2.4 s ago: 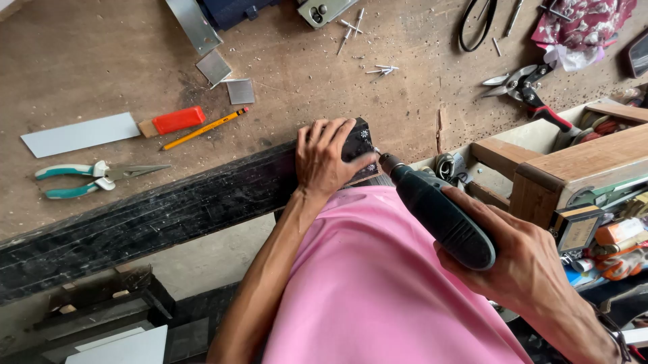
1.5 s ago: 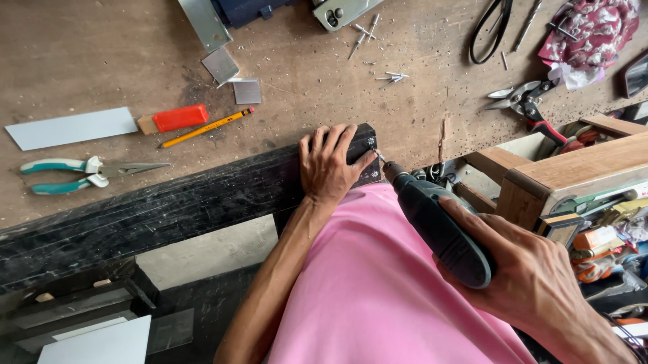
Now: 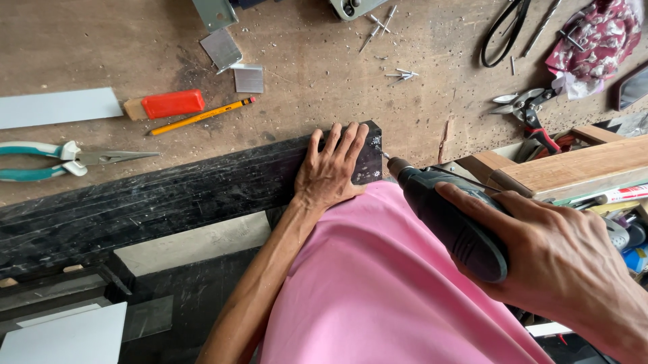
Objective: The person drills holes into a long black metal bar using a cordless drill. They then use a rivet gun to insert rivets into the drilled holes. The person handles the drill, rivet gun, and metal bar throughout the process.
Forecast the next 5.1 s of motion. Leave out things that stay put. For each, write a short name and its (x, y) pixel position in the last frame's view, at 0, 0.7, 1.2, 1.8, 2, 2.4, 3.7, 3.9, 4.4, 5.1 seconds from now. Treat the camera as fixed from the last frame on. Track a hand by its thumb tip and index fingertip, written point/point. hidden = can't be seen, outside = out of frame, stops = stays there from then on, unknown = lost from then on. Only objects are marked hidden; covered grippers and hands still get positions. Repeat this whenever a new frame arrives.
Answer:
dark teal power drill: (448, 217) (479, 247) (460, 241) (455, 239) (455, 240) (445, 236) (445, 225) stops
left hand: (364, 173)/(365, 125) (390, 149)/(360, 130) (388, 156)/(368, 125) (386, 155)/(367, 124) (386, 157)/(368, 124) (372, 188)/(367, 123) (364, 188)/(367, 125) (365, 182)/(367, 124) (370, 183)/(366, 124) (373, 183)/(366, 124)
right hand: (463, 258)/(443, 180) (483, 286)/(492, 220) (462, 278)/(469, 213) (460, 276)/(464, 213) (459, 277)/(463, 212) (454, 275)/(452, 203) (463, 273)/(431, 204) (462, 268)/(428, 208) (461, 267)/(429, 205) (461, 259)/(426, 207)

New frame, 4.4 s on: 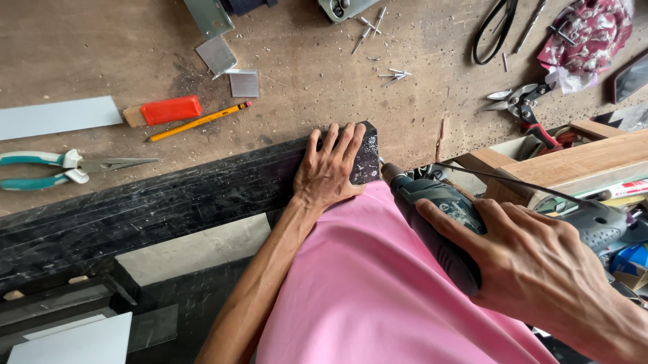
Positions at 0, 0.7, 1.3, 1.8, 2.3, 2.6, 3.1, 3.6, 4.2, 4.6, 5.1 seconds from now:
dark teal power drill: (441, 217) (441, 214) (439, 215) (439, 215) (439, 214) (440, 207) (448, 218) (495, 252) (456, 243) stops
left hand: (368, 182)/(361, 124) (371, 182)/(361, 124) (368, 184)/(361, 123) (374, 189)/(361, 123) (373, 188)/(360, 123) (371, 185)/(362, 125) (384, 181)/(359, 124) (389, 144)/(363, 125) (387, 174)/(365, 122) (376, 163)/(367, 127) (379, 163)/(368, 127)
right hand: (459, 261)/(425, 200) (457, 252)/(420, 202) (475, 242)/(414, 206) (462, 254)/(422, 200) (471, 243)/(411, 203) (470, 254)/(424, 195) (483, 266)/(443, 201) (503, 286)/(507, 225) (459, 281)/(461, 218) stops

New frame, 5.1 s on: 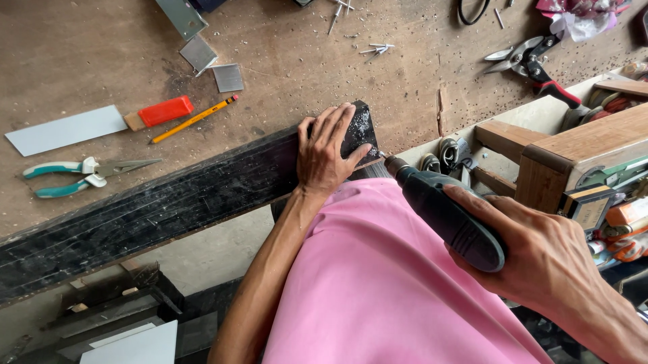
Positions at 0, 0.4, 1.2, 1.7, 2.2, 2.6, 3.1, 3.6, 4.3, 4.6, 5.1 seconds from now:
dark teal power drill: (449, 212) (447, 213) (429, 211) (428, 210) (431, 207) (437, 203) (436, 202) (439, 201) (436, 201) (431, 201) (427, 200)
left hand: (371, 143)/(353, 107) (372, 142)/(352, 107) (368, 168)/(352, 108) (357, 157)/(352, 109) (361, 165)/(352, 110) (357, 156)/(353, 109) (347, 149)/(352, 108) (365, 165)/(351, 108) (342, 146)/(352, 108) (349, 150)/(351, 108) (360, 156)/(352, 108)
right hand: (455, 254)/(450, 185) (456, 253)/(449, 185) (437, 254)/(426, 179) (446, 253)/(424, 180) (455, 260)/(423, 184) (463, 262)/(423, 185) (461, 248)/(421, 184) (462, 248)/(421, 186) (463, 251)/(421, 183) (456, 240)/(412, 188) (455, 232)/(408, 185)

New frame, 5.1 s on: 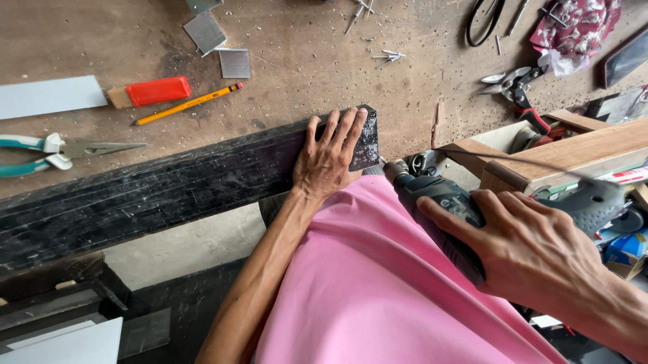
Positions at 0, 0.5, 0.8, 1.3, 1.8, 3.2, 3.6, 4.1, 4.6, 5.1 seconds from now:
dark teal power drill: (441, 212) (441, 212) (440, 210) (442, 206) (445, 206) (462, 219) (461, 217) (459, 217) (464, 214) (483, 201)
left hand: (361, 160)/(363, 112) (363, 163)/(363, 111) (361, 160)/(363, 110) (362, 162)/(362, 110) (378, 166)/(363, 112) (375, 141)/(363, 104) (376, 140)/(362, 105) (377, 140)/(362, 105) (378, 149)/(362, 105) (371, 119)/(366, 107)
right hand: (465, 245)/(426, 197) (469, 245)/(423, 200) (482, 235)/(419, 200) (468, 249)/(425, 195) (475, 255)/(436, 194) (462, 253)/(467, 192) (464, 250)/(466, 189) (466, 253)/(465, 188) (465, 251)/(468, 188) (481, 235)/(493, 171)

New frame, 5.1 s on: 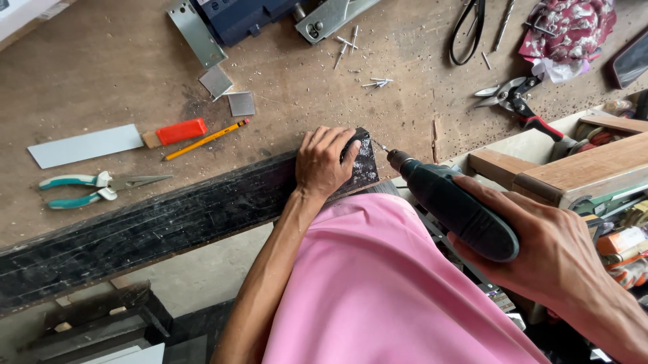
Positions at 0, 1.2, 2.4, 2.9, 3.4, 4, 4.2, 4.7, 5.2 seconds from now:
dark teal power drill: (456, 207) (510, 149) (493, 143) (466, 143) (431, 143) (422, 144) (417, 142) (426, 138) (424, 132)
metal drill chuck key: (540, 28) (540, 28) (540, 28) (540, 28) (540, 28) (540, 28) (528, 32) (499, 41) (504, 19)
left hand: (359, 141)/(355, 131) (312, 142)/(318, 129) (487, 71)/(484, 93) (520, 86)/(505, 111) (474, 79)/(456, 105) (438, 89)/(433, 102) (430, 82)/(420, 98) (441, 79)/(417, 65) (356, 98)/(355, 81)
right hand: (458, 241)/(459, 178) (490, 204)/(532, 144) (479, 180)/(543, 132) (456, 188)/(471, 149) (430, 179)/(424, 147) (511, 64)/(513, 51) (510, 33)/(518, 19) (506, 41)/(507, 34) (513, 41)/(524, 15)

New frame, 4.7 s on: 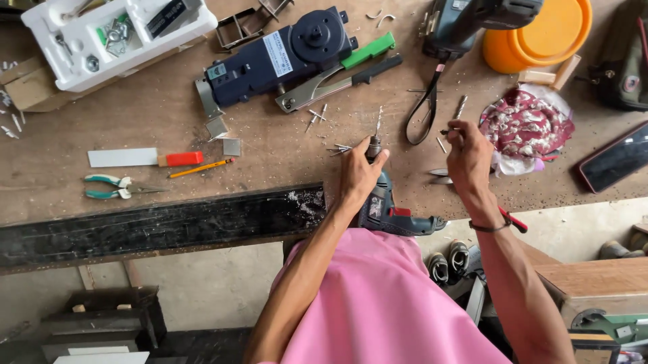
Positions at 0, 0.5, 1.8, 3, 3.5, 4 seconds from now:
metal drill chuck key: (452, 130) (458, 114) stops
left hand: (386, 152)/(373, 139) (305, 155)/(307, 143) (369, 237)/(368, 208) (237, 165)/(243, 160) (290, 164)/(296, 156) (312, 105)/(301, 80)
right hand: (453, 132)/(450, 126) (447, 132)/(457, 114) (444, 188)/(451, 175) (446, 213)/(457, 205) (486, 112)/(500, 94) (419, 130)/(422, 117)

